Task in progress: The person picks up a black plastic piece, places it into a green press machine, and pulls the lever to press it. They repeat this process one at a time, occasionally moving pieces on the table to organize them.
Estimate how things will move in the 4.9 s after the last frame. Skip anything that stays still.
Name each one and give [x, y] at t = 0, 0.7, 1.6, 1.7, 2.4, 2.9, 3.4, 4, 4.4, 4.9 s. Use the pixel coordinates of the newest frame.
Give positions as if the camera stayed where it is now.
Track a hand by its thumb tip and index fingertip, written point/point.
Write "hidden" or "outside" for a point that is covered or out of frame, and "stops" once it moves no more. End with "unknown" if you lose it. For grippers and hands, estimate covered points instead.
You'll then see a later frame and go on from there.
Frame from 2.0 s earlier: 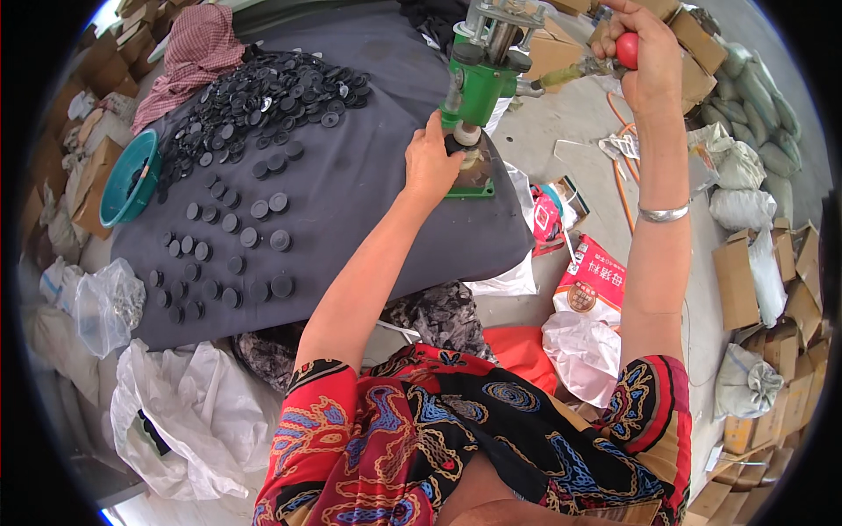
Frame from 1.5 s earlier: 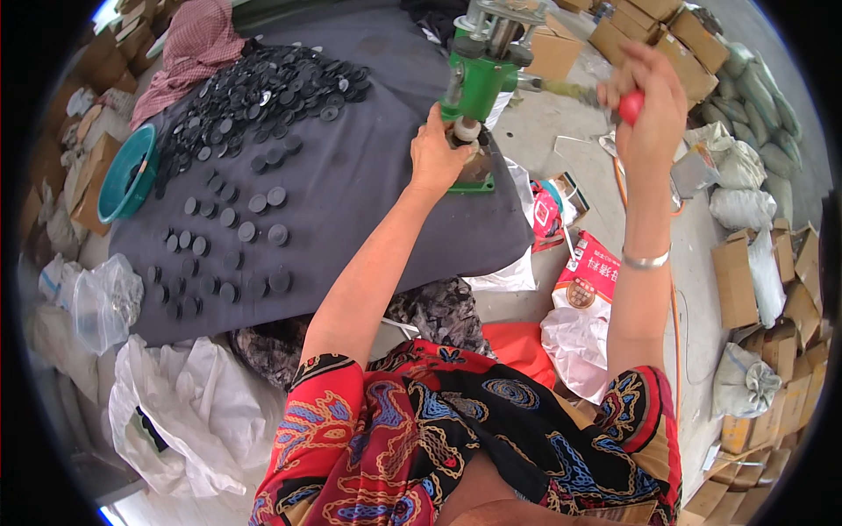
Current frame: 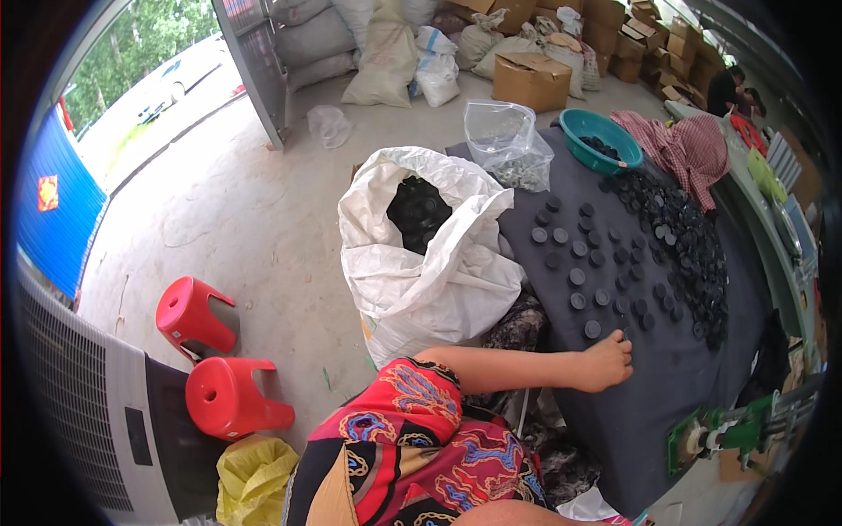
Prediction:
round black plastic cap: hidden [693, 413] [698, 434] [698, 433] hidden hidden hidden hidden hidden hidden
left hand: [612, 379]/[618, 372] [682, 421]/[703, 399] [693, 446]/[713, 416] [693, 444]/[713, 414] [638, 362]/[651, 351] [638, 368]/[653, 358] [635, 370]/[649, 360] [631, 371]/[644, 362] [627, 372]/[640, 363] [660, 402]/[674, 393]

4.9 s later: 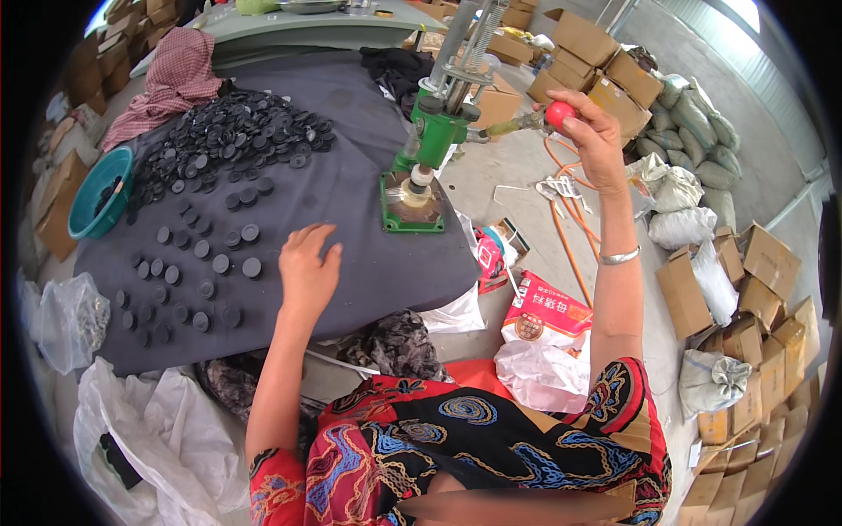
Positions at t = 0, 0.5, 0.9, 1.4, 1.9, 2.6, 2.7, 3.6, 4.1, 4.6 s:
left hand: [337, 247]/[333, 226] [534, 137]/[527, 125] [539, 131]/[529, 127] [536, 131]/[526, 124] [538, 133]/[532, 128] [536, 130]/[527, 129] stops
right hand: [557, 119]/[551, 95] [553, 117]/[553, 75] [542, 126]/[554, 103] [560, 129]/[557, 107] [551, 121]/[563, 93] [550, 130]/[571, 106] [551, 131]/[573, 108] [564, 118]/[573, 95] [541, 142]/[552, 108] [553, 133]/[559, 106]

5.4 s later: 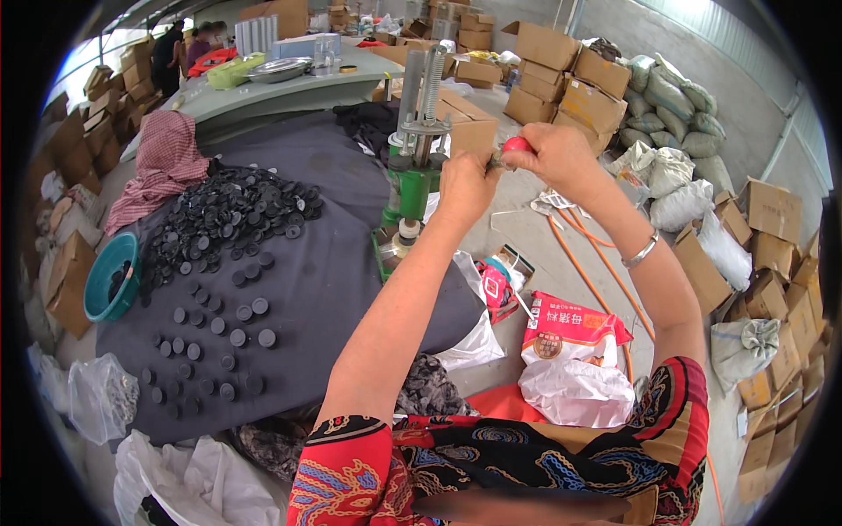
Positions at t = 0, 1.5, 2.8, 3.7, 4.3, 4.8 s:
left hand: [500, 170]/[491, 168] [499, 170]/[490, 168] [500, 172]/[490, 167] [486, 178]/[483, 168] [279, 339]/[269, 326] [274, 343]/[262, 331]
right hand: [516, 162]/[520, 133] [506, 169]/[512, 137] [513, 169]/[512, 141] [517, 125]/[511, 143] [515, 124]/[509, 136] [503, 123]/[497, 133]

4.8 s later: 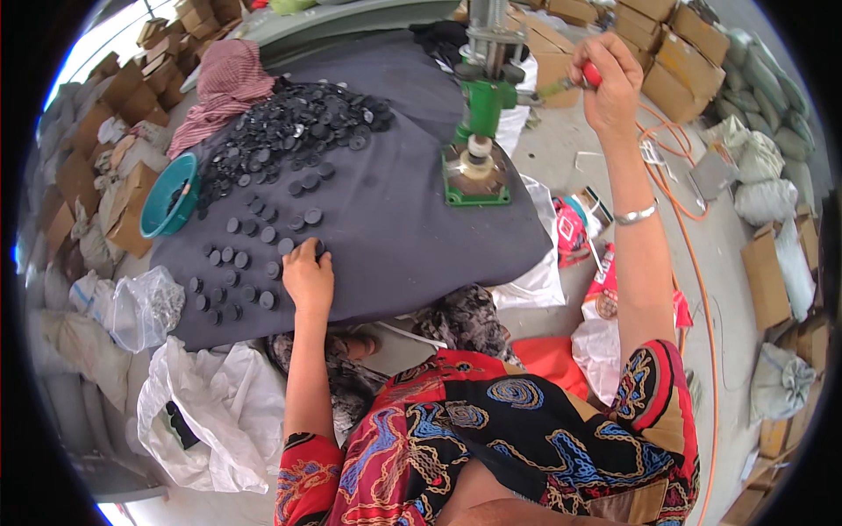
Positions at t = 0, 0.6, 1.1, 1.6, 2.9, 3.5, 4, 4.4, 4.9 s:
press lever with red ball knob: [559, 87] [560, 92] [561, 94] [565, 94] [561, 86] [560, 93] [552, 141] [556, 104] [559, 84]
round black plastic cap: [317, 249] [452, 171] [472, 162] [477, 161] hidden hidden hidden hidden hidden
round black plastic cap: [313, 216] [313, 216] [313, 216] [313, 216] [417, 176] [474, 159] hidden hidden hidden
round black plastic cap: [325, 171] [325, 171] [325, 171] [325, 171] [325, 171] [325, 171] [325, 171] [368, 168] [432, 168]
left hand: [326, 255]/[316, 243] [458, 181]/[446, 156] [484, 170]/[469, 146] [489, 167]/[472, 145] [421, 186]/[416, 158] [485, 168]/[464, 135] [429, 168]/[417, 143] [340, 176]/[338, 173] [437, 177]/[428, 147]
right hand: [591, 45]/[585, 55] [598, 52]/[591, 60] [597, 56]/[596, 69] [594, 53]/[600, 65] [603, 28]/[593, 42] [607, 52]/[597, 67] [579, 191]/[575, 197] [605, 71]/[600, 88] [595, 22]/[585, 38]

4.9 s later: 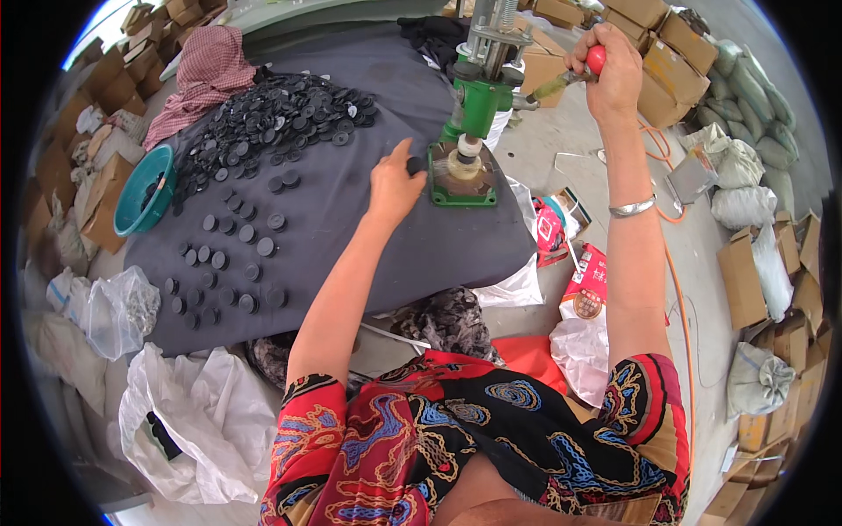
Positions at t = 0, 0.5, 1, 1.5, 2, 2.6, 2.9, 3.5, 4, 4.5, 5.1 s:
press lever with red ball knob: [555, 85] [556, 84] [552, 113] [547, 138] [553, 96] [553, 88] [556, 88] [547, 129] [553, 117] [551, 88] [559, 92]
round black plastic cap: [414, 164] [458, 156] [456, 157] hidden hidden hidden hidden hidden hidden hidden hidden
round black plastic cap: [291, 178] [291, 178] [291, 178] hidden hidden [396, 178] [455, 157] [454, 158] hidden hidden hidden
round black plastic cap: [275, 184] [275, 184] [275, 184] [275, 184] [275, 184] [275, 184] [275, 184] [275, 184] [300, 176] [325, 168] [462, 157]
left hand: [419, 173]/[409, 143] [468, 167]/[442, 129] [469, 164]/[445, 132] [322, 162]/[309, 149] [318, 184]/[317, 181] [400, 187]/[391, 159] [457, 168]/[442, 133] [462, 168]/[438, 130] [284, 179]/[273, 169] [334, 173]/[325, 157] [461, 168]/[445, 130]
right hand: [598, 28]/[586, 42] [601, 29]/[592, 42] [604, 109]/[591, 125] [581, 172]/[574, 183] [605, 56]/[599, 74] [597, 35]/[589, 49] [601, 36]/[593, 50] [587, 154]/[576, 163] [595, 114]/[585, 129] [600, 43]/[587, 58] [603, 43]/[593, 57]

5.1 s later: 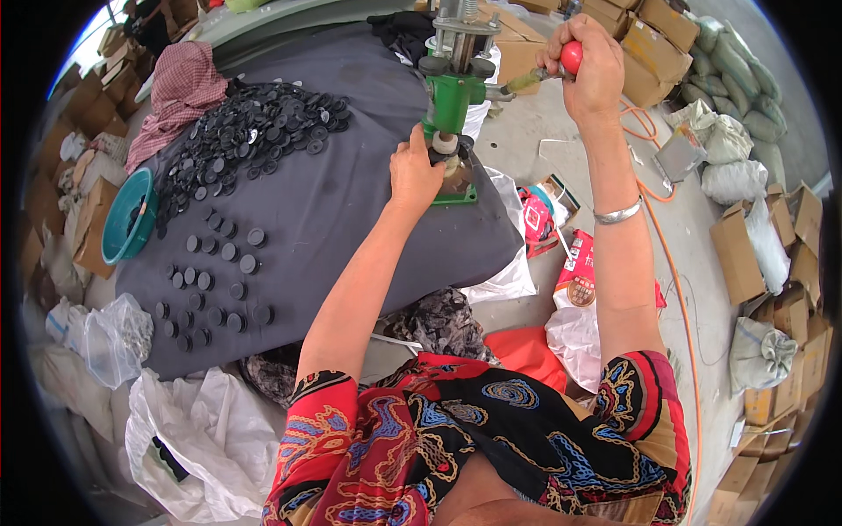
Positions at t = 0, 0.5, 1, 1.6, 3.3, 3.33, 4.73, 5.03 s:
press lever with red ball knob: [530, 79] [521, 105] [518, 133] [525, 85] [529, 95] [530, 98] [518, 140] [526, 102]
round black plastic cap: [255, 237] [255, 237] hidden hidden [433, 153] [434, 154] hidden hidden
round black plastic cap: [247, 264] [247, 264] [247, 264] [247, 264] [247, 264] [247, 264] [252, 261] [355, 189]
left hand: [438, 166]/[419, 128] [444, 162]/[418, 130] [283, 211]/[275, 200] [323, 213]/[320, 210] [443, 162]/[421, 131] [443, 162]/[421, 131] [254, 268]/[246, 247] [360, 194]/[352, 168]
right hand: [574, 24]/[565, 40] [569, 100]/[558, 117] [552, 176]/[545, 184] [577, 35]/[569, 54] [579, 62]/[568, 78] [579, 73]/[568, 89] [542, 180]/[534, 187] [574, 88]/[561, 105]

